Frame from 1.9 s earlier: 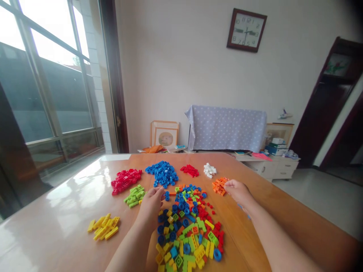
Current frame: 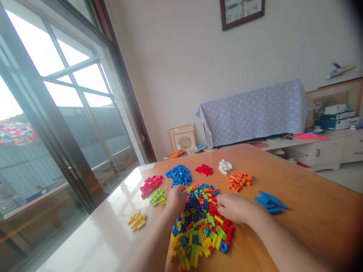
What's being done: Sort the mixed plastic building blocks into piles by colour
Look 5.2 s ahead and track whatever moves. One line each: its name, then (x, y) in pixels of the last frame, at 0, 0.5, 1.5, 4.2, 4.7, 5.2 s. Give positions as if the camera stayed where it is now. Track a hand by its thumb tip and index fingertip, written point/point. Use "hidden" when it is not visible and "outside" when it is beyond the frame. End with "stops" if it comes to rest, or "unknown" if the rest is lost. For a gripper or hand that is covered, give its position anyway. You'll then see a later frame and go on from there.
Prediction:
left hand: (186, 192)/(187, 190) (191, 190)/(193, 188) (157, 191)/(155, 189) (122, 236)/(124, 234) (127, 232)/(125, 230) (128, 230)/(126, 226)
right hand: (223, 208)/(223, 211) (220, 208)/(223, 209) (218, 210)/(222, 211) (219, 212)/(217, 207) unknown

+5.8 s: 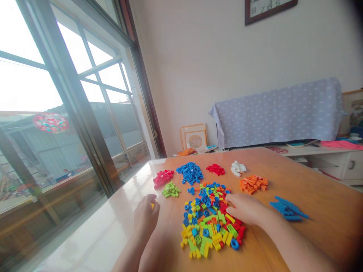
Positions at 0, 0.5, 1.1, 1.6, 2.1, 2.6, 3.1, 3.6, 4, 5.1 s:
small red building block: hidden hidden hidden hidden hidden hidden hidden hidden (216, 189) (217, 177)
left hand: (156, 204)/(156, 199) (195, 205)/(198, 201) (198, 207)/(200, 207) (198, 209)/(200, 207) (196, 206)/(199, 206) (197, 204)/(200, 205) (203, 205)/(206, 203) (216, 203)/(220, 202) (219, 194)/(216, 194) (185, 180)/(185, 182)
right hand: (229, 208)/(231, 207) (229, 209)/(232, 209) (229, 208)/(231, 208) (229, 208)/(231, 209) (229, 207)/(233, 208) (227, 205)/(226, 207) (236, 209)/(228, 206) (227, 206)/(226, 206) (220, 189)/(219, 191) (219, 180)/(220, 182)

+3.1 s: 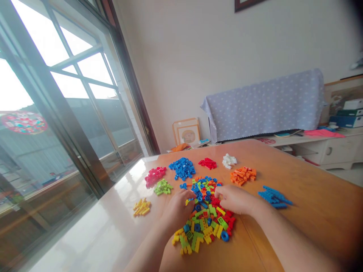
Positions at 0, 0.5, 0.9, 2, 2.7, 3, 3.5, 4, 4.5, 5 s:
small red building block: hidden hidden (206, 184) (208, 172) (208, 168) hidden hidden hidden hidden hidden
left hand: (193, 202)/(197, 200) (206, 199)/(210, 197) (209, 190)/(206, 190) (175, 177)/(175, 179) (170, 177)/(172, 179) (171, 177)/(172, 179) (174, 179)/(175, 180) (187, 191)/(188, 191) (187, 194)/(190, 192) (190, 200)/(194, 194)
right hand: (226, 202)/(219, 200) (218, 200)/(216, 200) (210, 185)/(209, 186) (209, 175)/(211, 176) (203, 167)/(205, 168) (204, 163)/(206, 162) (205, 173)/(206, 175) (211, 186)/(215, 192) (219, 197)/(222, 199) (218, 204)/(217, 203)

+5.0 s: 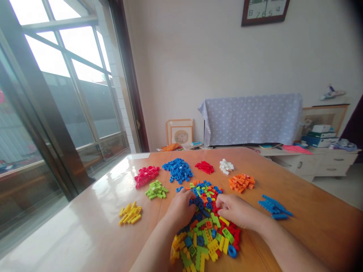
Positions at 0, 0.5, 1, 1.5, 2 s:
left hand: (191, 207)/(196, 200) (188, 205)/(193, 194) (187, 201)/(192, 196) (189, 202)/(193, 201) (197, 188)/(194, 192)
right hand: (223, 213)/(221, 211) (220, 212)/(220, 212) (220, 211)/(221, 212) (218, 210)/(220, 212) (216, 196)/(214, 198)

